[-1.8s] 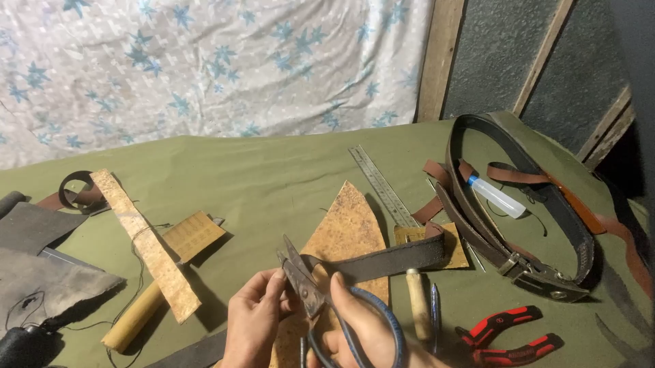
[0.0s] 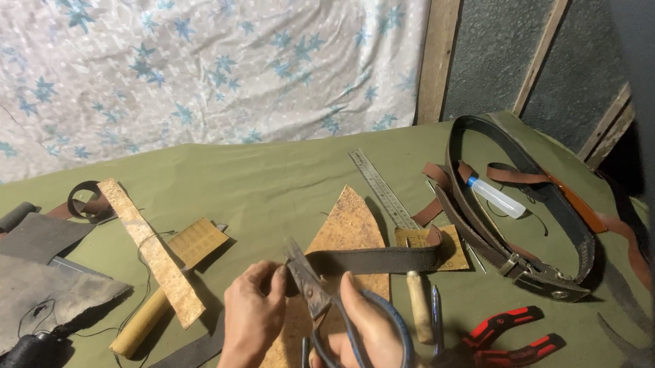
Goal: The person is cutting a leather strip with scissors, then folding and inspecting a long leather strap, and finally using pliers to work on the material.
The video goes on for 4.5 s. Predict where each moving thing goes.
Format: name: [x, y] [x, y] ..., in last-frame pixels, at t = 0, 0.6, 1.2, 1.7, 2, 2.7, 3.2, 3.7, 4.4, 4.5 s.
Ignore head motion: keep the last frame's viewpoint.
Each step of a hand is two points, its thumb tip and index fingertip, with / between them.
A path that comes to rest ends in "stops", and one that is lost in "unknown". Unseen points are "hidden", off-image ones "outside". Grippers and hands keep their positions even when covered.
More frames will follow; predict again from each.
large metal scissors with dark handles: hidden [313, 301] [315, 304] [366, 248] [363, 283] [366, 291] [366, 281] [335, 307] [328, 320] [328, 320]
long brown stitched leather strap: [327, 262] [325, 263] [330, 263] [298, 264] [297, 276] [292, 257] [296, 253] [280, 245] [314, 257] [304, 250]
left hand: [286, 273]/[292, 274] [284, 281]/[293, 282] [293, 292]/[302, 300] [269, 273]/[284, 276] [248, 270]/[259, 264] [265, 263]/[261, 262] [266, 246]/[276, 263] [240, 233]/[250, 249] [302, 242]/[308, 269] [286, 247]/[283, 277]

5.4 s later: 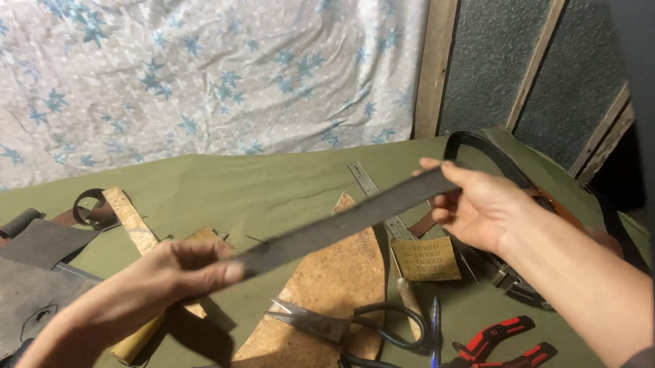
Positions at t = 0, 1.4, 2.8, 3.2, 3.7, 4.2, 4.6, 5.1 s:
long brown stitched leather strap: [327, 230] [274, 285] [256, 311] [248, 309] [266, 306] [283, 306] [283, 312] [277, 312]
left hand: [239, 268]/[239, 272] [303, 308]/[309, 306] [198, 316]/[208, 320] [192, 311]/[201, 315] [229, 310]/[230, 317] [245, 311]/[240, 330] [254, 316]/[250, 325] [250, 316]/[248, 327]
right hand: [442, 166]/[425, 162] [324, 320]/[329, 284] [393, 315]/[391, 281] [374, 310]/[387, 300] [429, 291]/[434, 294] [475, 268]/[480, 275] [468, 264]/[457, 236] [314, 362]/[321, 310]

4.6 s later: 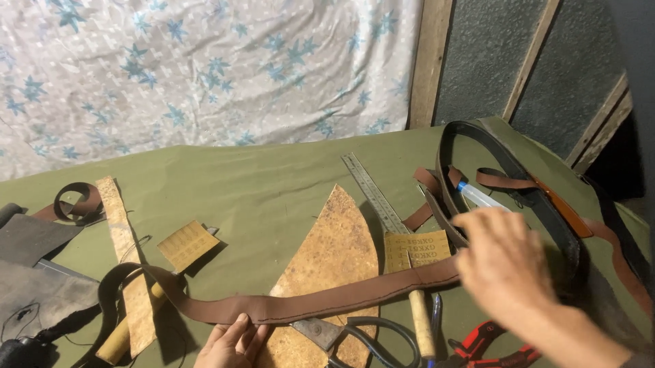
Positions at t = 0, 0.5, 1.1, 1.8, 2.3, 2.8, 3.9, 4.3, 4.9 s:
long brown stitched leather strap: [276, 309] [270, 309] [267, 307] [267, 309] [268, 310] [266, 310] [263, 294] [263, 295] [275, 290]
left hand: [246, 313]/[242, 323] [242, 314]/[240, 325] [260, 312]/[247, 315] [276, 319]/[264, 313] [282, 319]/[267, 318] [279, 320]/[265, 315] [286, 309]/[277, 327] [298, 311]/[296, 329] [260, 289]/[260, 298]
right hand: [465, 258]/[454, 229] [308, 359]/[316, 306] outside/[296, 316] outside/[292, 315] [288, 363]/[286, 316] [293, 359]/[294, 310] [290, 303]/[288, 299] [301, 314]/[302, 306] [316, 327]/[321, 309]

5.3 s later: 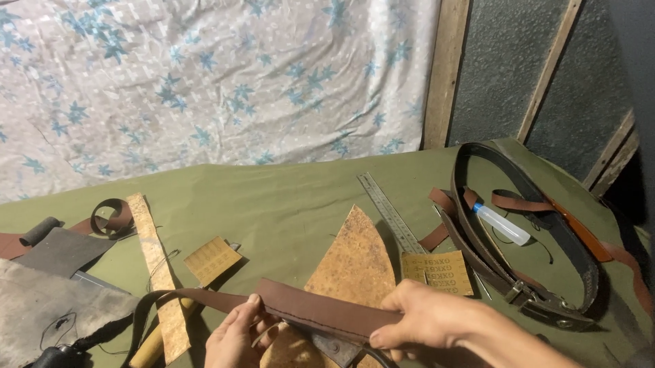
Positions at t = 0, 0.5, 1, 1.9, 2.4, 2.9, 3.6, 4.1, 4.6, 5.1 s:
long brown stitched leather strap: [297, 304] [301, 302] [312, 324] [315, 279] [318, 269] [291, 347] [329, 332] [314, 346] [311, 340] [312, 334]
left hand: [257, 296]/[261, 301] [249, 293]/[251, 301] [249, 308]/[252, 313] [195, 250]/[207, 244] [152, 285]/[153, 280] [177, 364]/[171, 342] [338, 341]/[317, 318] [288, 356]/[278, 355] [308, 344]/[287, 365] [300, 339]/[293, 345]
right hand: [377, 347]/[377, 344] [411, 332]/[417, 336] [429, 344]/[433, 344] [478, 312]/[472, 313] [533, 230]/[532, 235] [416, 289]/[412, 265] outside/[352, 325] outside/[358, 313] outside/[356, 322] outside/[358, 325]

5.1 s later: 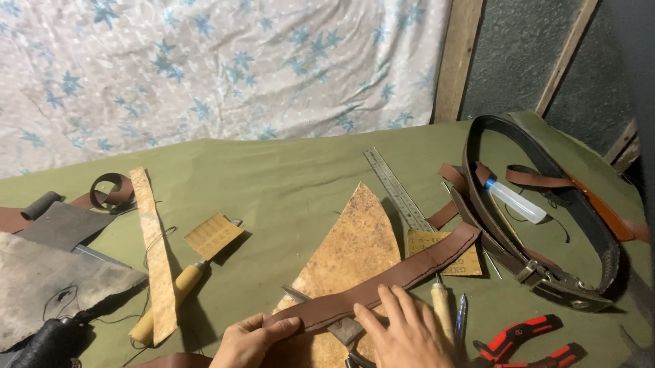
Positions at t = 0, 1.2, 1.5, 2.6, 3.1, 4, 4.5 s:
long brown stitched leather strap: [312, 313] [313, 288] [313, 289] [325, 276] [309, 284] [307, 291] [302, 298]
left hand: [299, 318]/[293, 323] [307, 308]/[301, 299] [340, 350]/[294, 293] [320, 304]/[308, 290] [292, 303]/[295, 298] [288, 302]/[298, 310] [273, 303]/[287, 312]
right hand: [345, 367]/[360, 305] [367, 308]/[359, 279] [363, 307]/[358, 279] [369, 312]/[367, 272] [360, 319]/[358, 275] [406, 318]/[364, 282] [413, 318]/[367, 283]

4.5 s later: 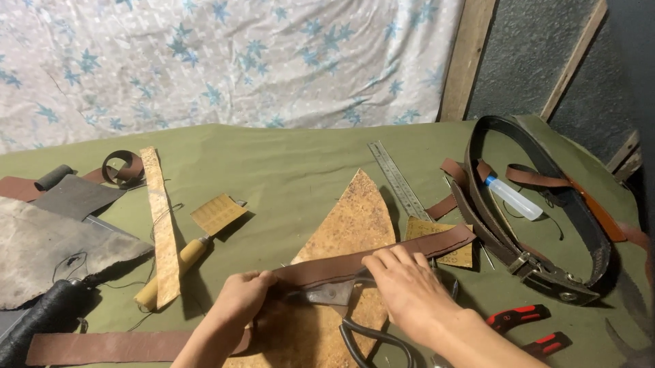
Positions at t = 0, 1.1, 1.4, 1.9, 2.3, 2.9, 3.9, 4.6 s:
long brown stitched leather strap: [302, 274] [298, 272] [299, 272] [308, 249] [312, 255] [325, 262] [316, 219] [322, 276]
left hand: [273, 276]/[286, 287] [286, 282]/[286, 288] [293, 286]/[287, 295] [298, 261]/[290, 271] [310, 272]/[312, 274] [335, 275]/[336, 292] [265, 226]/[224, 263] [283, 245]/[279, 235]
right hand: [408, 300]/[365, 265] [417, 300]/[368, 267] [399, 301]/[356, 268] [366, 280]/[352, 235] [380, 248]/[365, 249] [374, 217]/[364, 236] [476, 152]/[463, 149] [451, 184]/[445, 177]

